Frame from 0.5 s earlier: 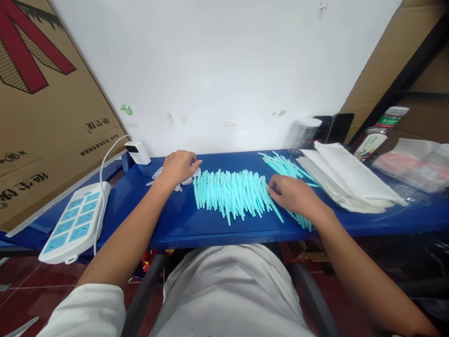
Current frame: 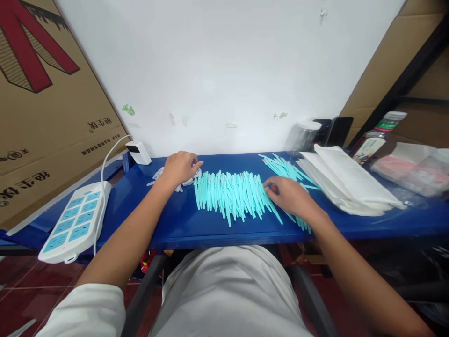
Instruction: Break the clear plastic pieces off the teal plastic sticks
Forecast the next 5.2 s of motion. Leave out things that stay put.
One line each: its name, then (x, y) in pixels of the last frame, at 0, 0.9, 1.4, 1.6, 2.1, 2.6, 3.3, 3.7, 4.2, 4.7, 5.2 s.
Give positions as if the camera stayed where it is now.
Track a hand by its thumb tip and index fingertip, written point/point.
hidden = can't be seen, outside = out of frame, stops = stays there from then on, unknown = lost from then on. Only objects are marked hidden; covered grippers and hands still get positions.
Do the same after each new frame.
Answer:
bunch of teal plastic sticks: (300, 220) (300, 220) (290, 198) (289, 193) (289, 192) (288, 182) (285, 172) (231, 158) (228, 160) (237, 159) (240, 168)
left hand: (202, 164)/(195, 166) (203, 164)/(196, 167) (202, 164)/(196, 167) (203, 164)/(197, 167) (203, 165)/(197, 168) (204, 165)/(197, 168) (209, 166)/(203, 169) (215, 153)/(218, 154) (219, 158)/(211, 172) (210, 153)/(204, 168) (225, 163)/(217, 178)
right hand: (269, 190)/(266, 189) (275, 192)/(274, 185) (278, 193)/(296, 191) (278, 190)/(289, 188) (282, 192)/(303, 190) (288, 189)/(297, 190) (285, 175)/(290, 179) (235, 167)/(244, 174) (222, 167)/(236, 174) (238, 157)/(250, 167) (236, 166)/(237, 174)

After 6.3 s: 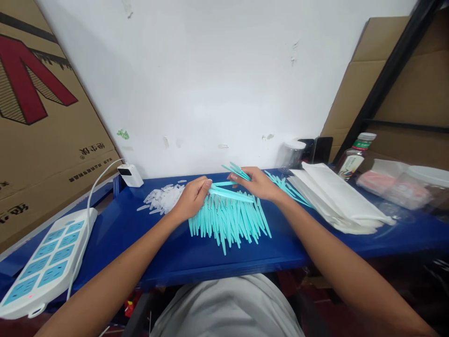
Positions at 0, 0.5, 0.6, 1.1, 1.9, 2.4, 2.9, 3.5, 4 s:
bunch of teal plastic sticks: (239, 179) (233, 186) (232, 187) (238, 184) (240, 190) (239, 188) (230, 185) (229, 186) (241, 180)
left hand: (211, 181)/(205, 197) (217, 188)/(210, 200) (218, 189)/(210, 202) (205, 178)/(198, 192) (195, 172)/(190, 186) (196, 173)/(190, 187) (212, 184)/(203, 197) (215, 186)/(205, 198) (191, 172)/(183, 186)
right hand: (231, 178)/(231, 183) (228, 198)/(237, 199) (228, 199)/(237, 199) (237, 194)/(250, 194) (239, 199)/(250, 204) (238, 194)/(247, 202) (223, 199)/(229, 201) (224, 205)/(233, 204) (236, 193)/(242, 193)

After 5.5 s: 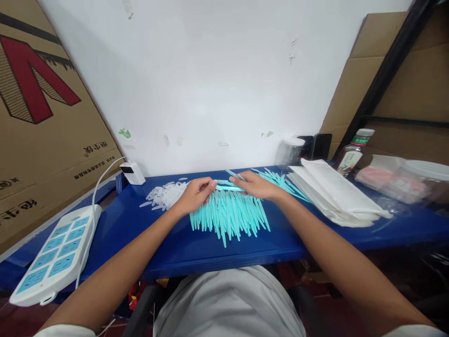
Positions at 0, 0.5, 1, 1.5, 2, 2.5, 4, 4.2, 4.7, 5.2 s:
bunch of teal plastic sticks: (234, 183) (233, 187) (236, 184) (240, 190) (240, 193) (248, 183) (245, 187) (239, 190) (233, 192) (229, 185)
left hand: (218, 183)/(213, 194) (220, 185)/(214, 197) (215, 180)/(210, 193) (220, 184)/(213, 198) (224, 189)/(215, 201) (191, 175)/(185, 185) (188, 181)/(181, 183) (195, 177)/(189, 178) (225, 190)/(220, 198) (207, 178)/(203, 187)
right hand: (228, 180)/(241, 188) (227, 187)/(243, 189) (231, 181)/(235, 186) (233, 195)/(238, 202) (237, 203)/(240, 205) (244, 190)/(257, 194) (239, 194)/(248, 200) (235, 198)/(243, 201) (229, 199)/(243, 199) (236, 186)/(243, 197)

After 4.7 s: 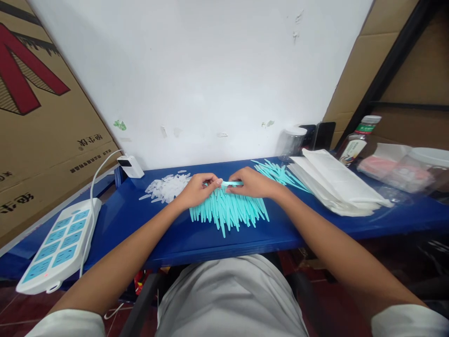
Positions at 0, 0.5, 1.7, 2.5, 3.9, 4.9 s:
left hand: (223, 181)/(219, 190) (205, 170)/(201, 179) (197, 172)/(190, 181) (231, 187)/(231, 188) (224, 174)/(221, 178) (199, 160)/(198, 167)
right hand: (228, 191)/(242, 191) (234, 178)/(242, 189) (235, 184)/(251, 193) (253, 137)/(234, 158) (224, 174)/(224, 172) (232, 180)/(241, 185)

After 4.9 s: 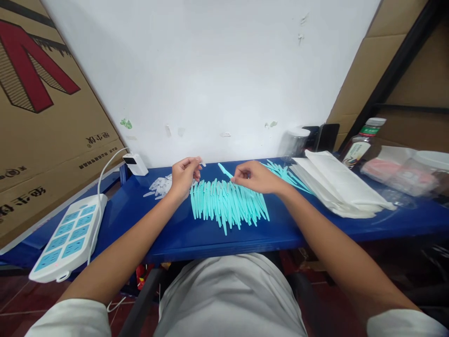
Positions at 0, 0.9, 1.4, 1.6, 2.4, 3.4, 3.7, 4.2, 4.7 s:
left hand: (202, 159)/(201, 166) (185, 175)/(180, 177) (224, 197)/(211, 198) (227, 203)/(214, 202) (230, 199)/(215, 202) (229, 200)/(217, 203) (230, 199)/(218, 203) (230, 198)/(217, 203) (220, 181)/(211, 187)
right hand: (234, 180)/(243, 185) (251, 170)/(258, 175) (236, 199)/(242, 198) (234, 200)/(241, 197) (236, 195)/(239, 191) (237, 194)/(242, 192) (240, 190)/(243, 189) (245, 178)/(247, 176) (263, 179)/(279, 171)

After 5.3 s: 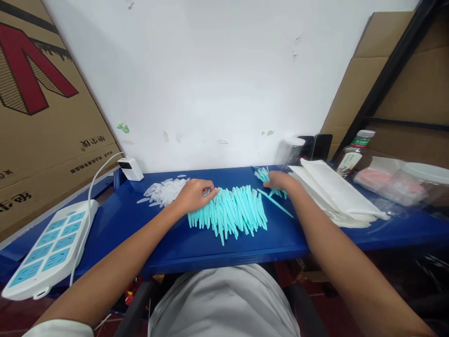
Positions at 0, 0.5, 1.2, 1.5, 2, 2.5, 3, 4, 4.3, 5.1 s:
bunch of teal plastic sticks: (271, 181) (271, 179) (232, 178) (228, 177) (232, 174) (235, 174) (232, 177) (226, 185) (234, 179) (233, 187)
left hand: (218, 190)/(209, 197) (219, 190)/(209, 197) (212, 176)/(214, 188) (216, 177)/(209, 191) (212, 174)/(205, 188) (213, 173)/(210, 180) (215, 176)/(212, 179) (213, 177)/(211, 179) (185, 164)/(182, 168) (185, 176)/(181, 178)
right hand: (264, 185)/(270, 185) (265, 180)/(270, 180) (236, 188)/(247, 191) (230, 183)/(236, 196) (231, 180)/(243, 190) (230, 178)/(242, 187) (230, 183)/(242, 187) (224, 197)/(240, 196) (229, 186)/(251, 184) (230, 191)/(246, 200)

